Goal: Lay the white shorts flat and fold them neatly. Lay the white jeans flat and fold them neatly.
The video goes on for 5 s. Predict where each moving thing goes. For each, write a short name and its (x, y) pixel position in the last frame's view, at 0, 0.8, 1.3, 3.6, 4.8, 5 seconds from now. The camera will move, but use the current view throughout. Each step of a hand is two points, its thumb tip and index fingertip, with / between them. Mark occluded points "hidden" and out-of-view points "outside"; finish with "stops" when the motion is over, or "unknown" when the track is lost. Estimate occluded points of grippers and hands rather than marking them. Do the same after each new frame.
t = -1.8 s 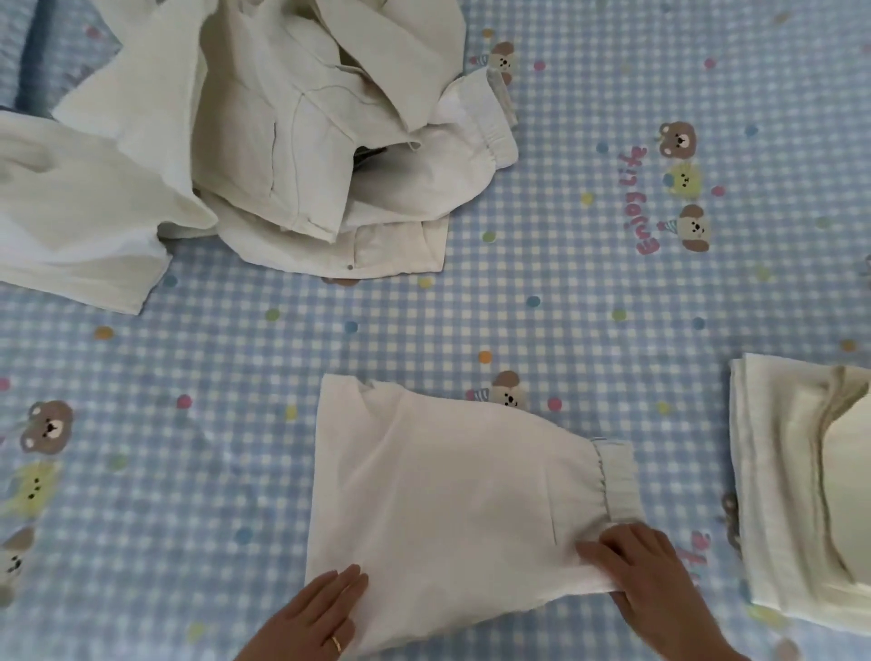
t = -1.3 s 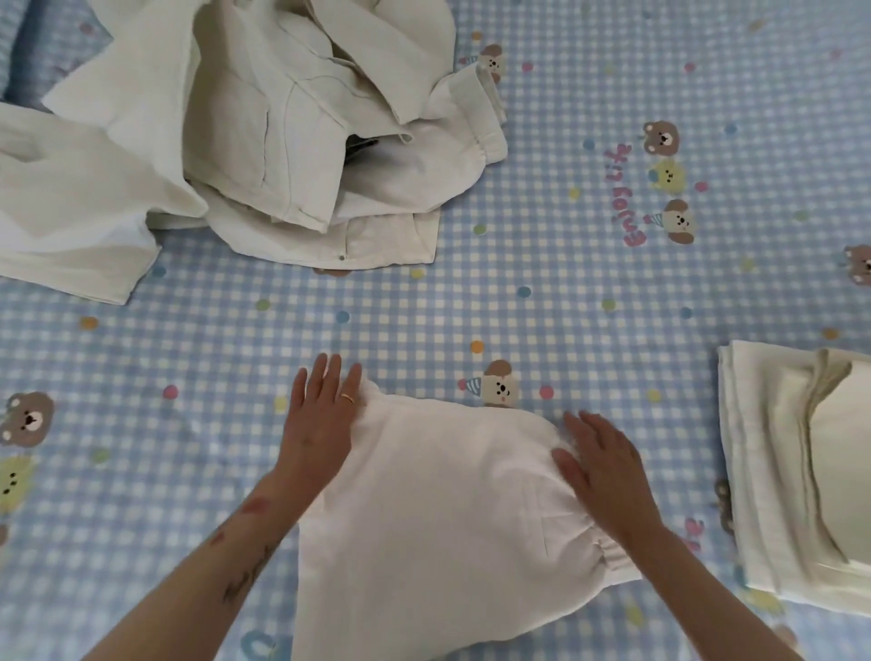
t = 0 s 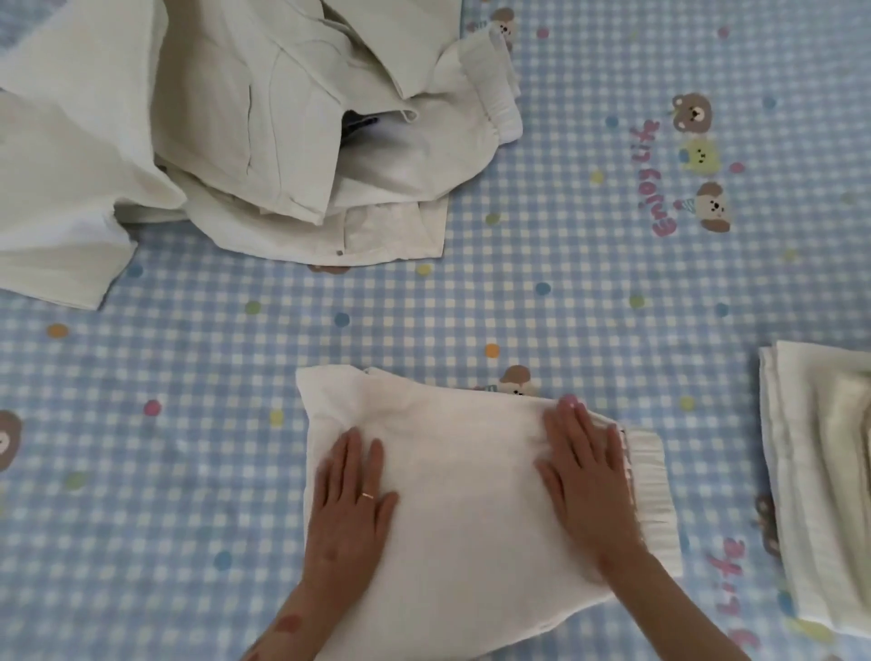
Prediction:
white shorts: (474, 504) (593, 508) outside hidden outside outside
white jeans: (218, 102) (218, 102) (218, 102) (218, 102) (283, 155) (378, 110)
left hand: (390, 490)/(370, 448) (472, 552)/(463, 472) outside (179, 291)/(180, 293) unknown
right hand: (546, 457)/(553, 414) (835, 522)/outside outside (338, 120)/(287, 62) outside/(863, 379) unknown

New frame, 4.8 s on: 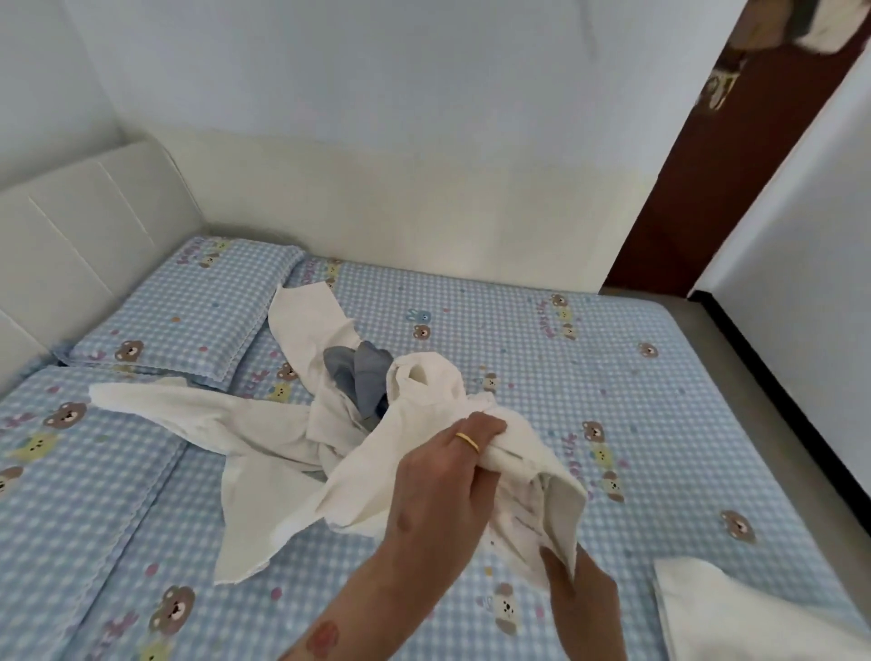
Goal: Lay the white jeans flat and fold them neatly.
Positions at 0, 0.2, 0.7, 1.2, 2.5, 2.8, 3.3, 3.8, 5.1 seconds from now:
white jeans: (415, 463) (479, 476) (807, 543) (774, 550) (179, 629) (248, 596) (283, 562) (325, 530) (343, 552)
left hand: (492, 447)/(499, 422) (603, 437)/(600, 435) outside (838, 457)/(868, 445) outside (194, 629)/(197, 585) (264, 484)/(272, 465) (273, 491)/(281, 483) outside/(355, 617)
right hand: (543, 544)/(548, 535) (688, 493)/(683, 511) outside (795, 257)/(803, 288) (160, 543)/(157, 512) (318, 565)/(332, 526) (379, 517)/(376, 498) (401, 539)/(418, 493) (495, 619)/(488, 588)

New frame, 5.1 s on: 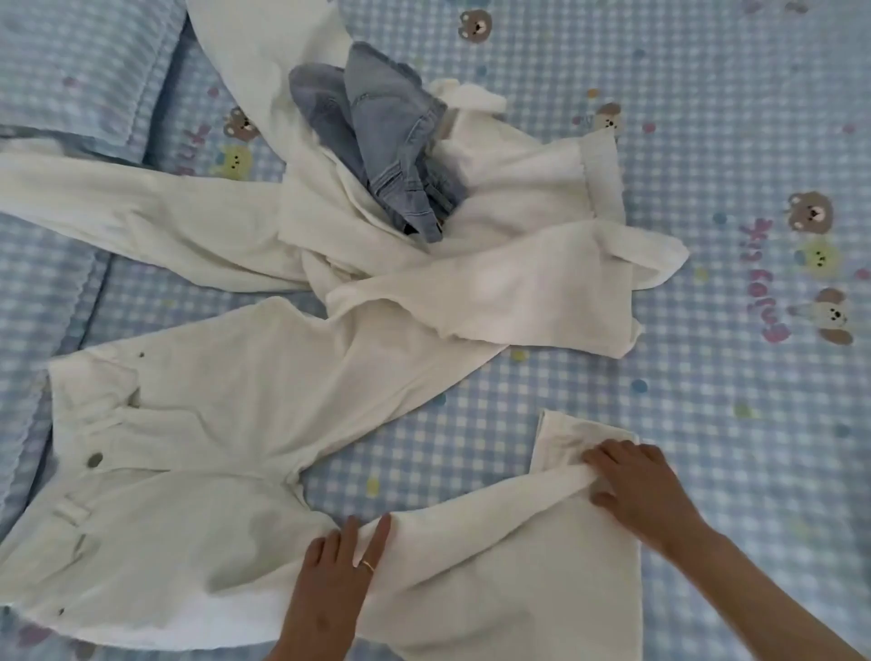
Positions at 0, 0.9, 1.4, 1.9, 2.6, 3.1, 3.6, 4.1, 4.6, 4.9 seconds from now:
white jeans: (340, 436) (393, 601) (429, 569) (422, 499) (306, 534) (306, 534) (306, 534) (430, 559) (468, 537) (370, 520)
left hand: (353, 602)/(374, 510) outside (363, 544)/(380, 523) (353, 565)/(377, 499) outside/(119, 596) (128, 657)/(185, 613) outside (603, 512)/(579, 456) (612, 501)/(616, 474) (573, 613)/(554, 553)
right hand: (592, 523)/(581, 473) outside (767, 558)/(754, 527) (560, 542)/(567, 493) (430, 652)/(394, 619) (265, 583)/(279, 525) (420, 578)/(422, 534) (809, 631)/(819, 608) outside (613, 573)/(610, 524)

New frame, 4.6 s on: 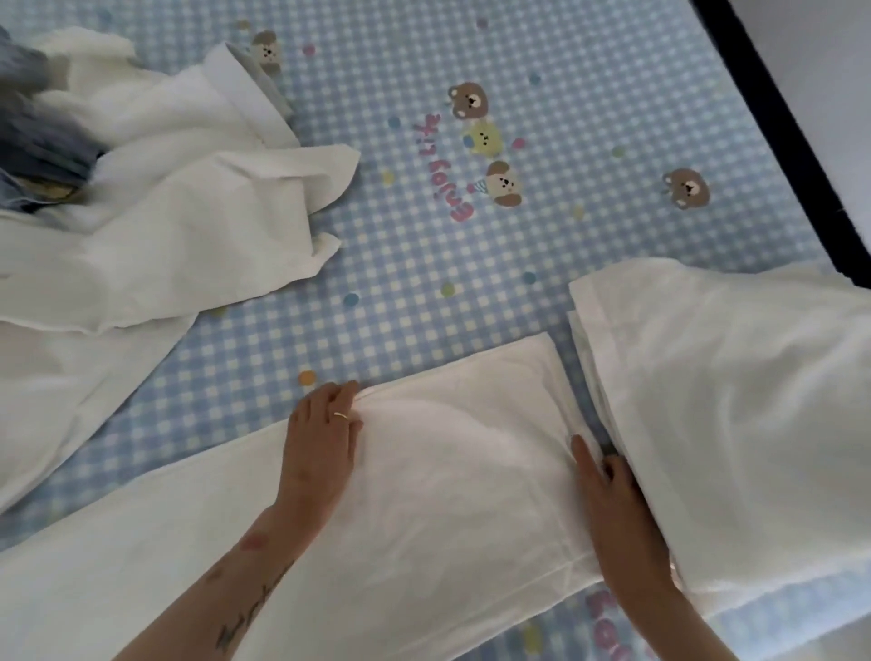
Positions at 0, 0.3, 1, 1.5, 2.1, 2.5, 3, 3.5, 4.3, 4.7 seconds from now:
white jeans: (163, 525) (90, 563) (90, 563) outside outside outside (126, 597) (84, 649) (181, 544) (188, 558)
left hand: (346, 420)/(348, 393) (325, 548)/(306, 498) outside outside outside outside outside outside unknown
right hand: (618, 495)/(595, 443) (362, 489)/(354, 443) (160, 566)/(183, 510) outside outside outside outside (67, 639)/(118, 590) (309, 341)/(273, 311) (442, 387)/(418, 375)

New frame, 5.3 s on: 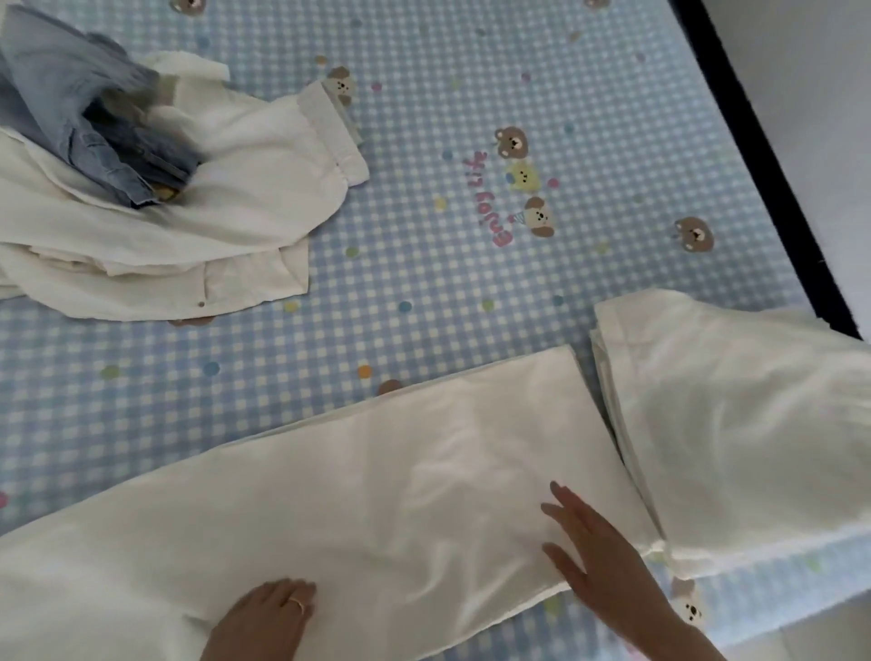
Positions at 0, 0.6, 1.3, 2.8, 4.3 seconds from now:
white jeans: (286, 532) (300, 534) (256, 541) outside (234, 520)
left hand: (318, 579)/(304, 603) (280, 442)/(277, 436) (212, 515)/(196, 484) outside (306, 548)/(290, 495)
right hand: (542, 555)/(539, 512) (517, 393)/(528, 363) (295, 465)/(303, 431) outside (466, 426)/(469, 389)

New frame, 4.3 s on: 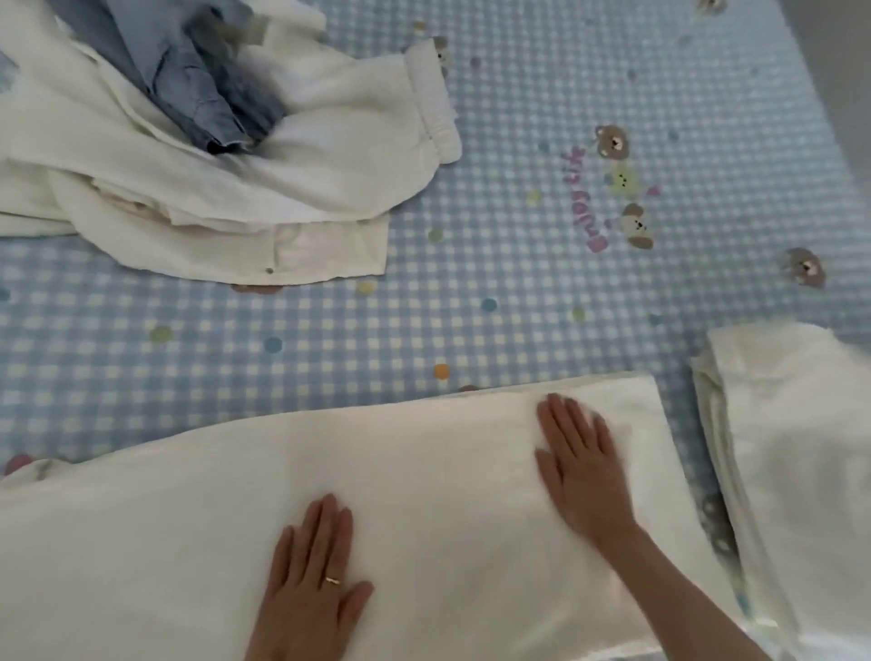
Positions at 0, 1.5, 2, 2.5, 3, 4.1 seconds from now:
white jeans: (286, 525) (351, 509) (297, 543) (297, 543) (243, 540) (350, 522)
left hand: (365, 570)/(348, 502) (530, 428)/(513, 382) (365, 586)/(355, 524) outside outside outside
right hand: (547, 448)/(551, 405) (697, 514)/(704, 519) (598, 466)/(606, 431) (128, 594)/(164, 535) outside (102, 604)/(134, 598)

